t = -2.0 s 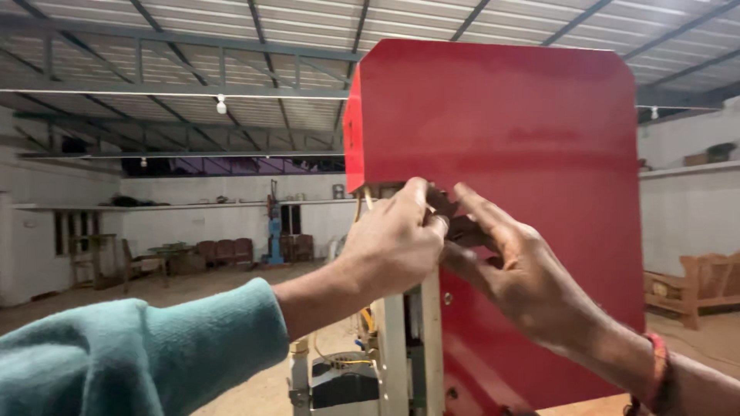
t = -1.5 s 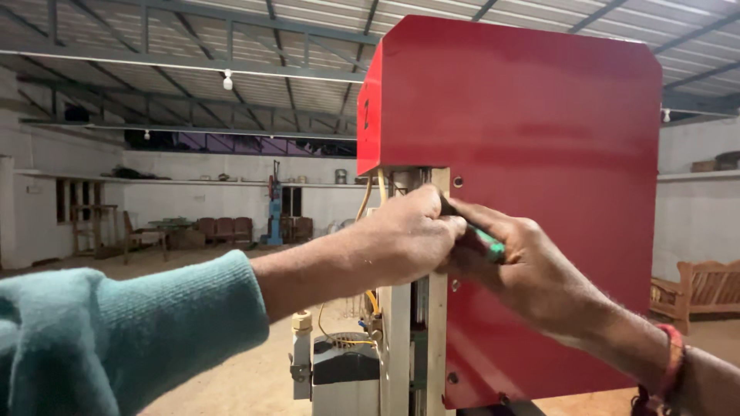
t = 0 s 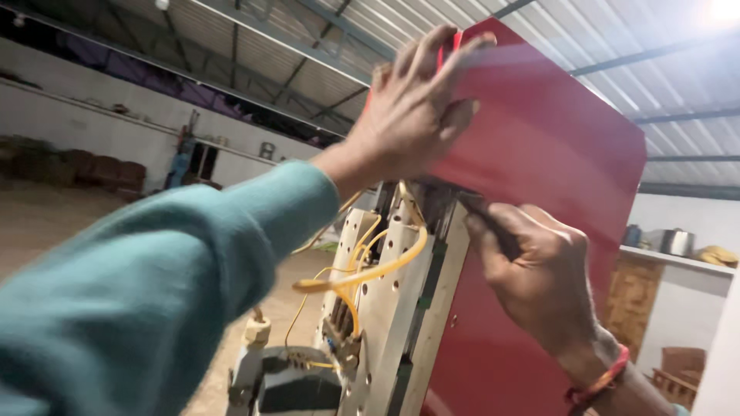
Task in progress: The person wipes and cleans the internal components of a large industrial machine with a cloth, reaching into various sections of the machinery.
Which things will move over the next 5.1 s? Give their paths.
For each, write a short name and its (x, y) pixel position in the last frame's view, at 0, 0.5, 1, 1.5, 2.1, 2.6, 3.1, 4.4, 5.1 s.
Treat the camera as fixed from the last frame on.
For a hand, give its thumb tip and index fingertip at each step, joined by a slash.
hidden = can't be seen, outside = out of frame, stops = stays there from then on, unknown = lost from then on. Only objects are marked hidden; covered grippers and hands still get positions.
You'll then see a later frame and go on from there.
dark, grease-stained green cloth: (495, 229) (451, 219) (454, 229) (468, 208) (464, 211) (465, 215) (453, 224) (456, 232) (450, 200)
left hand: (469, 107)/(481, 28) (459, 89)/(469, 27) (456, 101)/(468, 31) (462, 109)/(461, 33) (456, 110)/(454, 34) (453, 112)/(453, 35) (448, 115)/(450, 33) (446, 112)/(448, 30) (443, 109)/(442, 30)
right hand: (471, 222)/(481, 216) (439, 225)/(436, 201) (438, 241)/(436, 211) (463, 238)/(457, 213) (455, 242)/(464, 231) (452, 229)/(459, 221) (448, 240)/(454, 230) (449, 255)/(451, 233) (439, 243)/(454, 238)

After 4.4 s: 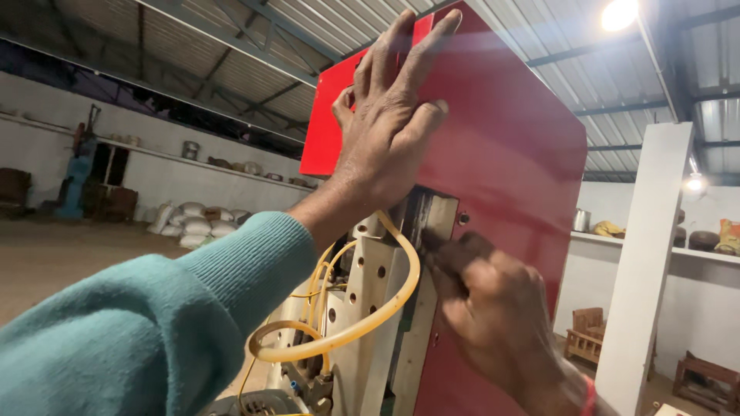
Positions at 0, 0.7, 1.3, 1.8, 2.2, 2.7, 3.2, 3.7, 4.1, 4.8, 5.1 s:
dark, grease-stained green cloth: (446, 254) (438, 217) (435, 218) (427, 223) (434, 220) (421, 239) (418, 246) (422, 235) (417, 244) (424, 244) (426, 241)
left hand: (438, 118)/(447, 23) (434, 115)/(440, 23) (439, 114)/(441, 29) (436, 118)/(439, 29) (440, 125)/(454, 31) (422, 141)/(438, 50) (418, 135)/(437, 53) (412, 124)/(440, 65) (414, 124)/(441, 65) (424, 125)/(450, 62) (420, 123)/(448, 60)
right hand: (440, 280)/(441, 255) (427, 265)/(443, 259) (426, 272)/(440, 267) (408, 273)/(427, 265) (420, 273)/(442, 271) (414, 277)/(416, 262) (415, 289)/(414, 271) (416, 284)/(420, 280) (411, 293)/(415, 279) (411, 290)/(418, 283) (412, 288)/(423, 275)

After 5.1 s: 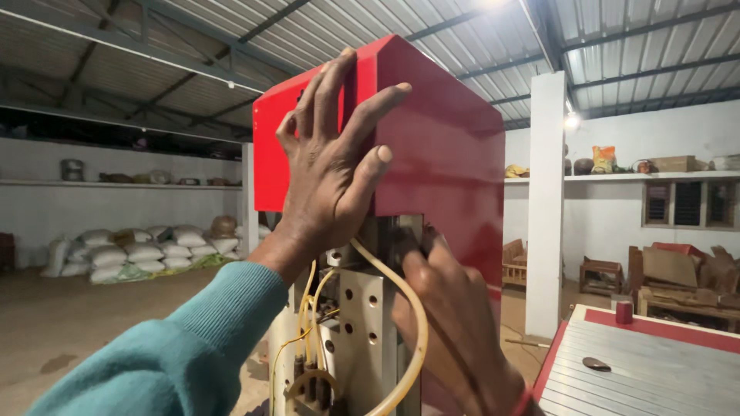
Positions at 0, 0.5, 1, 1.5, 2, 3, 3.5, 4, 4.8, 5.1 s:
dark, grease-stained green cloth: (407, 243) (435, 243) (433, 246) (424, 248) (415, 239) (422, 251) (421, 232) (424, 239) (420, 235) (420, 235)
right hand: (407, 286)/(414, 273) (448, 261)/(439, 236) (419, 251)/(424, 250) (425, 244)/(431, 249) (423, 236)/(437, 241) (415, 248)/(430, 249) (427, 235)/(435, 234) (420, 246)/(431, 247) (437, 243)/(437, 238) (428, 242)/(437, 246)

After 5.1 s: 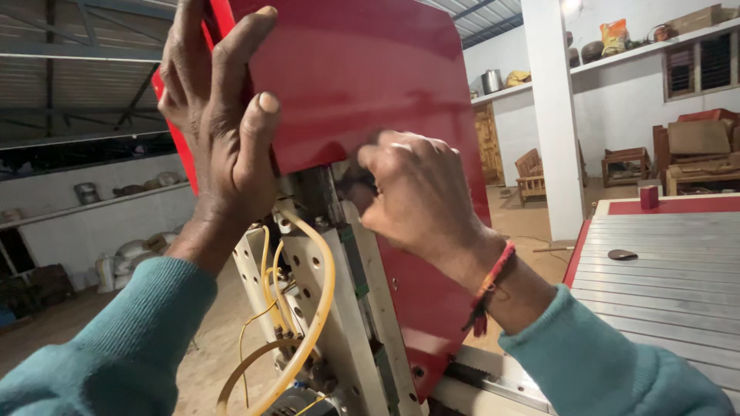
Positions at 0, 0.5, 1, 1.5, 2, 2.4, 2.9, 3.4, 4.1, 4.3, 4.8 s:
dark, grease-stained green cloth: (357, 180) (366, 195) (362, 188) (355, 174) (351, 174) (352, 180) (359, 178) (362, 171) (367, 194) (365, 182) (358, 178)
right hand: (368, 185)/(379, 186) (375, 194)/(379, 195) (366, 192)/(374, 186) (343, 186)/(357, 172) (356, 184)/(362, 178) (356, 186)/(366, 180) (362, 185)/(369, 178) (349, 177)/(372, 178) (364, 196)/(373, 193) (365, 201)/(376, 201) (370, 195)/(378, 194)

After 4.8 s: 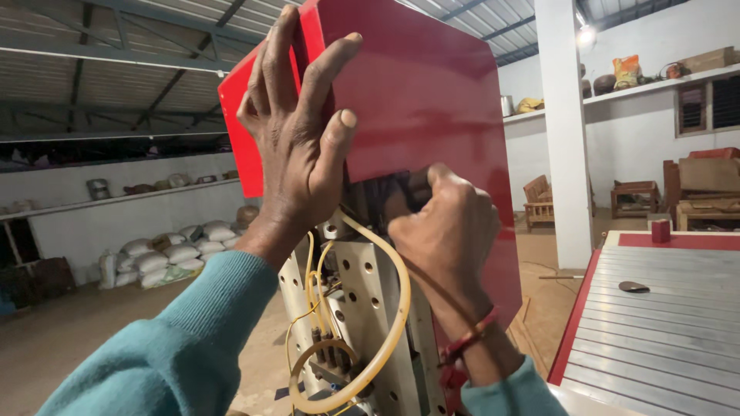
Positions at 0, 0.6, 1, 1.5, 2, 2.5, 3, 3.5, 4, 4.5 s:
dark, grease-stained green cloth: (409, 194) (409, 196) (408, 191) (408, 208) (399, 227) (391, 204) (395, 202) (396, 212) (394, 203) (397, 199)
right hand: (418, 210)/(427, 210) (415, 208)/(423, 209) (400, 202)/(415, 201) (392, 200)/(410, 197) (378, 225)/(413, 225) (374, 212)/(413, 212) (394, 215)/(408, 204) (379, 219)/(406, 212) (388, 218)/(403, 211) (401, 209)/(416, 204)

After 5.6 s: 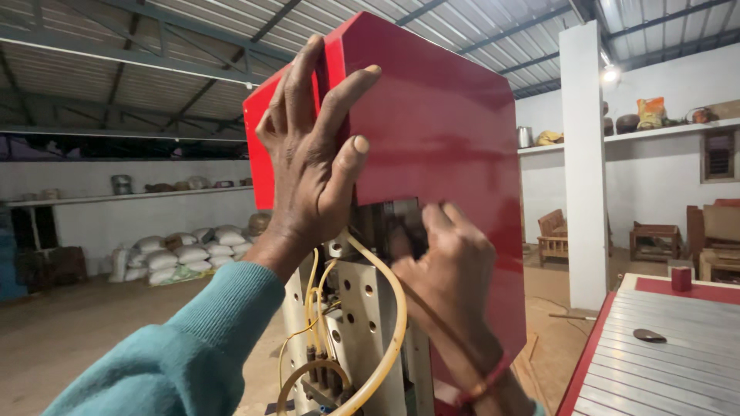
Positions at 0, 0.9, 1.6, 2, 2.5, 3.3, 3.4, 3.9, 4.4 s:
dark, grease-stained green cloth: (409, 231) (403, 221) (406, 229) (440, 229) (420, 234) (414, 231) (412, 216) (410, 230) (411, 221)
left hand: (365, 139)/(365, 77) (362, 140)/(361, 78) (365, 139)/(365, 77) (364, 141)/(364, 78) (362, 140)/(360, 79) (360, 145)/(355, 80) (359, 149)/(354, 84) (354, 150)/(348, 86) (353, 150)/(348, 85)
right hand: (408, 240)/(417, 230) (412, 234)/(421, 226) (405, 234)/(422, 234) (422, 226)/(421, 232) (400, 226)/(403, 226) (401, 230)/(398, 229) (401, 222)/(398, 221) (401, 236)/(397, 230) (403, 227)/(405, 227)

